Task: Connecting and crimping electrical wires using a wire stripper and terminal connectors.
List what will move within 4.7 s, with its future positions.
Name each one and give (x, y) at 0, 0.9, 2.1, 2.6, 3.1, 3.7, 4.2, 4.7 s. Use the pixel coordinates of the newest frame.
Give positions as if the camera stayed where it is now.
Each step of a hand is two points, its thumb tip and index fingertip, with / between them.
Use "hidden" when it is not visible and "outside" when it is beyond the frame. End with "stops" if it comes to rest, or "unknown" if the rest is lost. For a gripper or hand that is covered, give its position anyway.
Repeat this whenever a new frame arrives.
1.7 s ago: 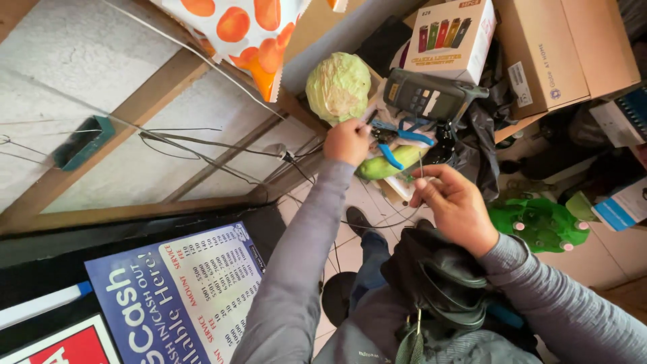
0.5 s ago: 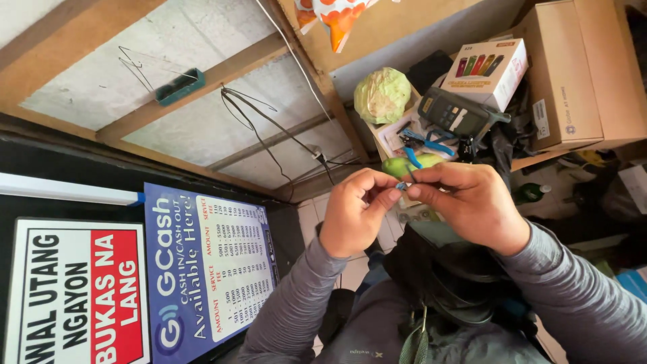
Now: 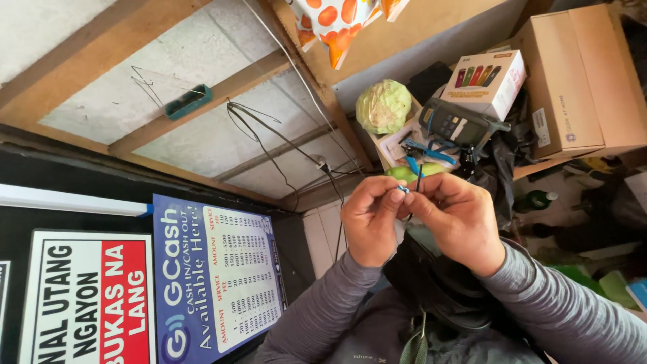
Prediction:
thin black cable: (419, 180) (416, 208) (445, 168) (455, 164) (440, 169) (397, 198) stops
small blue connector cap: (402, 189) (397, 190) (397, 185) (390, 186) (387, 189) (382, 183) (391, 189) (390, 185)
left hand: (399, 192)/(398, 186) (392, 193)/(393, 188) (397, 193)/(394, 184) (390, 193)/(391, 186) (387, 195)/(387, 190) (380, 189)/(380, 183) (388, 197)/(387, 189) (392, 195)/(390, 186)
right hand: (413, 197)/(410, 192) (408, 210)/(418, 208) (403, 201)/(416, 212) (398, 205)/(412, 216) (391, 211)/(402, 214) (398, 207)/(403, 202) (401, 210)/(398, 207) (401, 204)/(400, 200)

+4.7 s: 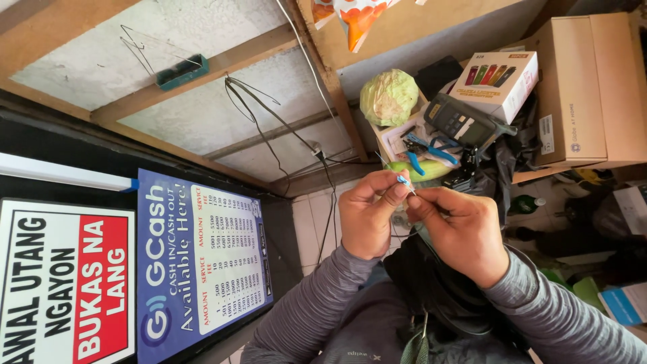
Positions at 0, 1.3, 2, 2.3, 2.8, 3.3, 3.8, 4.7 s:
thin black cable: (412, 194) (409, 193) (345, 193) (340, 238) (328, 238) (338, 212) (322, 245) (370, 209)
small blue connector cap: (402, 180) (401, 176) (408, 171) (411, 171) (408, 176) (418, 182) (418, 189) (360, 201)
left hand: (404, 190)/(402, 180) (403, 183)/(405, 177) (407, 176)/(409, 174) (409, 173)/(406, 172) (408, 179)/(402, 175) (416, 184)/(408, 178) (418, 193)/(409, 185) (353, 207)/(356, 198)
right hand: (414, 200)/(412, 196) (409, 198)/(408, 192) (409, 197)/(410, 191) (414, 197)/(413, 192) (415, 204)/(410, 196) (418, 205)/(411, 200) (424, 210)/(416, 206) (384, 217)/(374, 202)

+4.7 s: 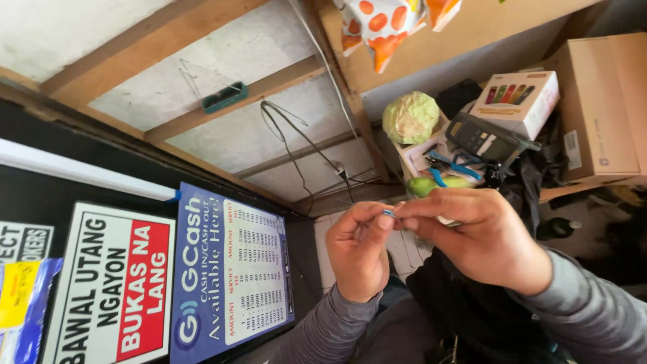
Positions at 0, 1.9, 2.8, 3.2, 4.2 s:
thin black cable: (398, 219) (396, 238) (479, 187) (479, 196) (470, 207)
small blue connector cap: (388, 212) hidden (505, 202) (536, 191) (519, 187)
left hand: (382, 218)/(384, 210) (452, 350)/(438, 285) (454, 150)/(456, 142) (439, 156)/(451, 153) (435, 151)/(449, 141)
right hand: (412, 227)/(402, 212) (564, 322)/(559, 309) (497, 220)/(495, 217) (521, 210)/(516, 206) (511, 204)/(505, 202)

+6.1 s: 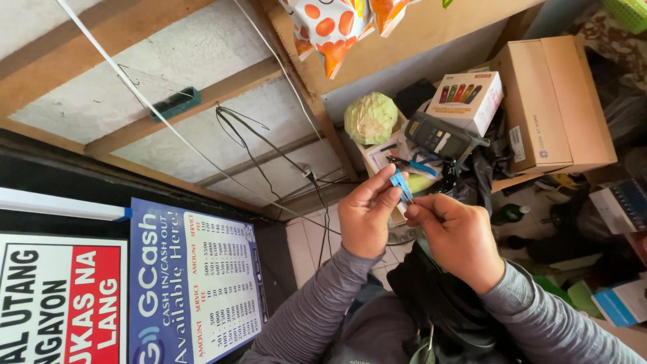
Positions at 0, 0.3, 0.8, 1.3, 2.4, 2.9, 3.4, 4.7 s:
blue-handled wire stripper: (412, 167) (412, 167) (412, 167) (412, 167) (407, 161) (399, 156) (425, 183) (410, 200)
thin black cable: (399, 243) (408, 204) (408, 238) (405, 238) (288, 246) (308, 218) (319, 222) (318, 201)
long blue plastic connector piece: (400, 185) (400, 185) (408, 188) (401, 189) (338, 196) (357, 179) (393, 189) (368, 201)
left hand: (399, 192)/(396, 167) (399, 194)/(393, 169) (405, 195)/(401, 176) (404, 198)/(402, 180) (341, 202)/(341, 196) (355, 186)/(352, 173) (396, 197)/(397, 187) (371, 208)/(372, 192)
right hand: (415, 208)/(413, 206) (414, 207)/(413, 203) (416, 211)/(418, 176) (410, 214)/(415, 173) (407, 172)/(410, 164) (428, 160)/(415, 150) (435, 204)/(412, 188) (434, 226)/(408, 164)

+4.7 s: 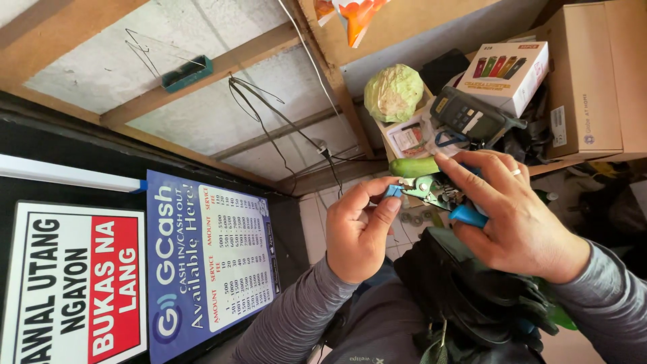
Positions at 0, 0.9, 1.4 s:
thin black cable: (339, 187) (320, 198) (311, 219)

